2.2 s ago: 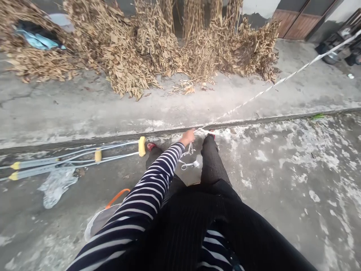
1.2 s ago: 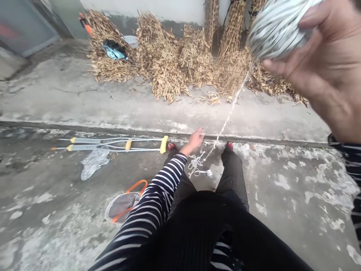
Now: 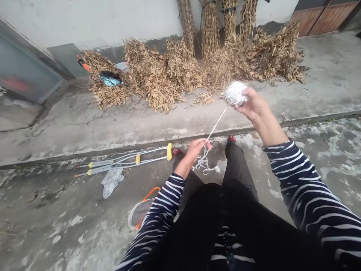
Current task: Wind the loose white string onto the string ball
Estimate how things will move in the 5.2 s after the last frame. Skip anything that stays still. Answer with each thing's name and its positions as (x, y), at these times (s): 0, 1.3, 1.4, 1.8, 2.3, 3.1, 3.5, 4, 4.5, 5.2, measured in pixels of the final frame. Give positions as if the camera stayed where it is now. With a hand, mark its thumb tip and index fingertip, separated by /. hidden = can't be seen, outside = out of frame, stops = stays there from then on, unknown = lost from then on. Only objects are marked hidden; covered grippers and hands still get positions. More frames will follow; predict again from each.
white string ball: (235, 94) (223, 121) (225, 120) (248, 96) (218, 135) (250, 96) (221, 118) (222, 123) (228, 111) (215, 144)
loose white string: (205, 152) (208, 158) (206, 158) (195, 159) (200, 164) (193, 155) (205, 164) (206, 160) (201, 159) (198, 162)
left hand: (208, 141)/(209, 145) (216, 139)/(216, 142) (213, 146)/(213, 148) (190, 158)/(191, 161) (220, 144)/(219, 146) (187, 149)/(188, 149) (220, 130)/(219, 118) (208, 130)/(209, 132) (209, 141)/(209, 145) (203, 136)/(203, 140)
right hand: (237, 96)/(237, 90) (226, 124)/(225, 115) (229, 122)/(228, 115) (248, 104)/(250, 94) (217, 139)/(217, 127) (251, 104)/(252, 88) (224, 124)/(222, 113) (227, 126)/(219, 111) (226, 117)/(229, 102) (220, 147)/(210, 136)

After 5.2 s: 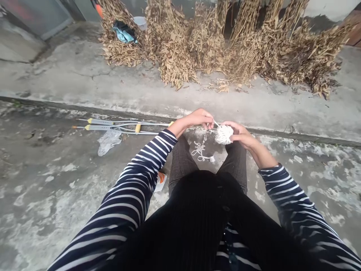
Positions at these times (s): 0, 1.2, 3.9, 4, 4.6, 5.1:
white string ball: (224, 134) (287, 86) hidden hidden hidden (299, 18)
loose white string: (201, 147) (204, 146) (213, 141) (209, 139) (206, 138) (206, 134)
left hand: (214, 123)/(213, 127) (213, 133)/(213, 136) (214, 132)/(216, 134) (205, 127)/(208, 130) (204, 123)/(203, 122) (263, 55)/(268, 55)
right hand: (228, 139)/(221, 125) (289, 99)/(278, 80) unknown

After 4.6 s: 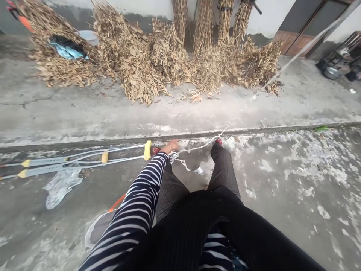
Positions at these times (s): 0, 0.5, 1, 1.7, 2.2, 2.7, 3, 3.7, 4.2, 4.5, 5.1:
white string ball: hidden (245, 46) (242, 84) (260, 69) (279, 54) (213, 118) (214, 141) (222, 151) (226, 154) (224, 157) (228, 149)
loose white string: (189, 151) (186, 154) (199, 157) (186, 156) (188, 166) (198, 164) (190, 165) (192, 165) (195, 164) (195, 165) (194, 162)
left hand: (184, 136)/(182, 135) (223, 73)/(228, 71) (213, 114)/(212, 121) (193, 145)/(191, 150) (187, 142)/(187, 136) (211, 125)/(208, 127) (204, 135)/(204, 139) (205, 147)/(207, 150) (207, 150)/(205, 156) (206, 153)/(200, 161) (206, 148)/(206, 149)

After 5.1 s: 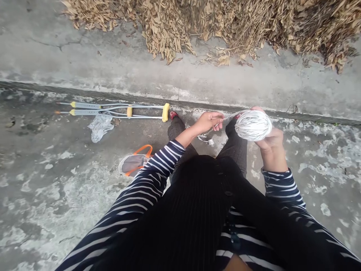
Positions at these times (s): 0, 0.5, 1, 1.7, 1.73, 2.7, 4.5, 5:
white string ball: (253, 125) (247, 122) (250, 128) (238, 116) (238, 115) (264, 84) (252, 85) (306, 33)
loose white string: (209, 132) (207, 140) (207, 138) (206, 137) (206, 137) (208, 133) (206, 130) (202, 127)
left hand: (225, 121)/(224, 122) (238, 114)/(243, 107) (224, 112)/(222, 119) (226, 120)/(227, 123) (226, 119)/(227, 122) (219, 121)/(215, 127) (220, 114)/(217, 120) (213, 118)/(209, 122)
right hand: (259, 130)/(252, 110) (255, 128)/(243, 104) (259, 134)/(243, 112) (239, 124)/(241, 105) (238, 124)/(240, 105) (264, 92)/(269, 72) (248, 98)/(260, 64) unknown

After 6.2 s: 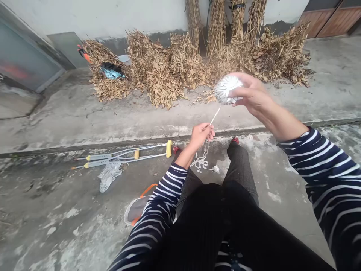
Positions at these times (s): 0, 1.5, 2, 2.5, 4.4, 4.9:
white string ball: (228, 90) hidden (227, 149) (230, 125) hidden hidden
loose white string: (203, 154) (205, 159) (210, 159) (206, 154) (208, 111) (201, 108)
left hand: (215, 126)/(215, 131) (221, 140)/(216, 146) (219, 139)/(216, 141) (218, 131)/(216, 132) (194, 87)/(197, 88) (197, 83)/(198, 87)

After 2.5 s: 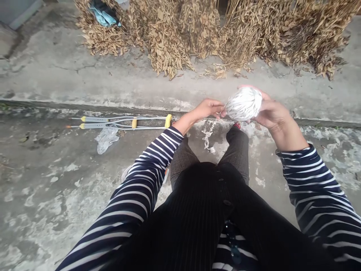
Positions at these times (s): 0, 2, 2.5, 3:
loose white string: (208, 134) (218, 86) (211, 81) (201, 106)
left hand: (226, 110)/(223, 112) (208, 51)/(211, 54) (213, 45)/(212, 51) (210, 88)/(210, 94)

